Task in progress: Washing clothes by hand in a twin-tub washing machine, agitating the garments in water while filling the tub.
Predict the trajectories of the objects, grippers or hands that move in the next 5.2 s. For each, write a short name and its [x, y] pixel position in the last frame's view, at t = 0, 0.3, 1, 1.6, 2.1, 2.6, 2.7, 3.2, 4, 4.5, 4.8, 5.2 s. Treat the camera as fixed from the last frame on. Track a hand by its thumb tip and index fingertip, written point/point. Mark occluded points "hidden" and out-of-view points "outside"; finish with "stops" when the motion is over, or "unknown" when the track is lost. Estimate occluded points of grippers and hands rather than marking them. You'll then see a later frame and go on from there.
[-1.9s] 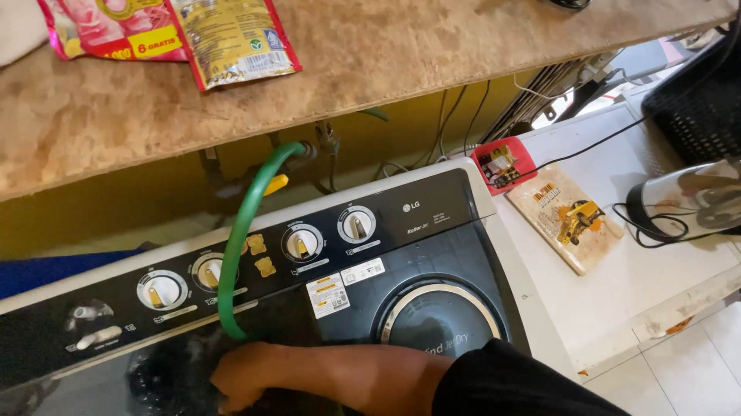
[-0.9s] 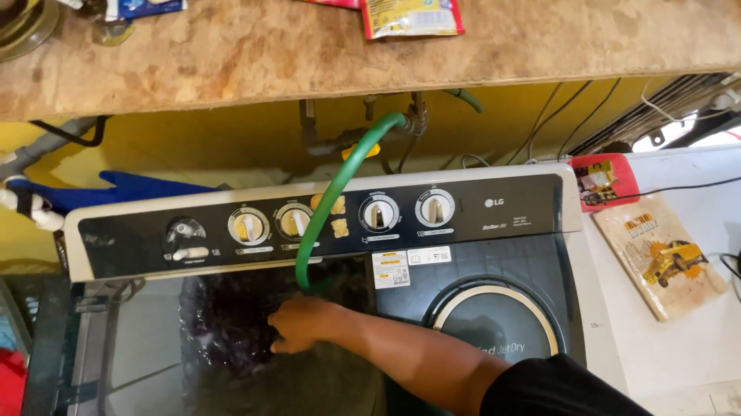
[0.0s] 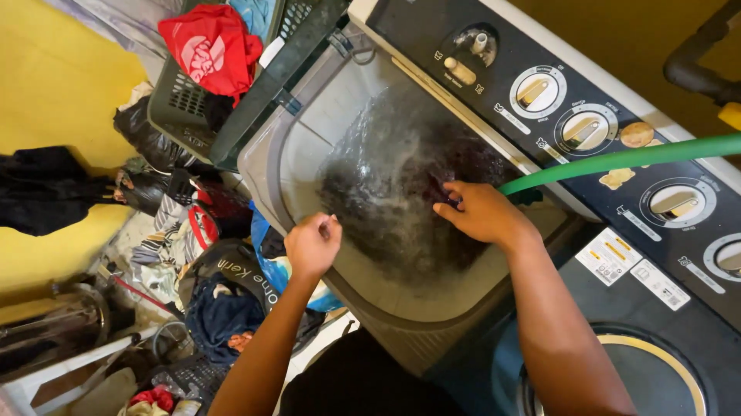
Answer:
green water hose: [631, 157] [631, 157] [631, 157] [631, 157] [631, 157] [631, 157] [631, 157] [631, 157] [577, 175] [604, 162] [673, 152] [664, 150]

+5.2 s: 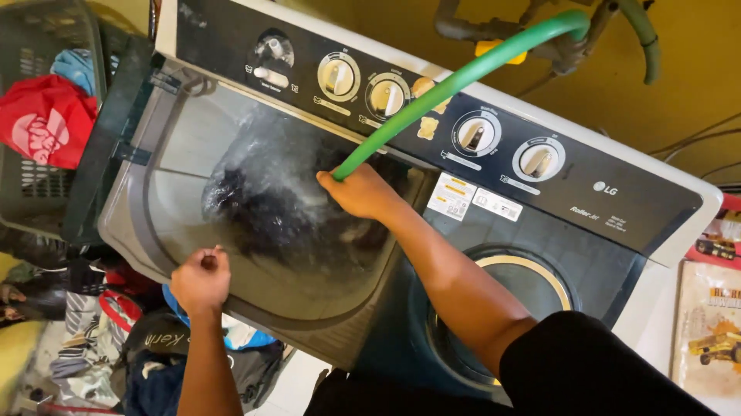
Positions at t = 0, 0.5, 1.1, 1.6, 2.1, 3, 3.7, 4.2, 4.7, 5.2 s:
green water hose: [446, 89] [425, 107] [378, 146] [369, 152] [356, 166] [357, 162] [337, 182] stops
right hand: [322, 175]/[339, 200] [322, 181]/[333, 197] [311, 185]/[321, 190] [310, 187]/[319, 191] [301, 194]/[304, 198] [302, 189]/[317, 194] [369, 225]/[369, 211] outside outside outside

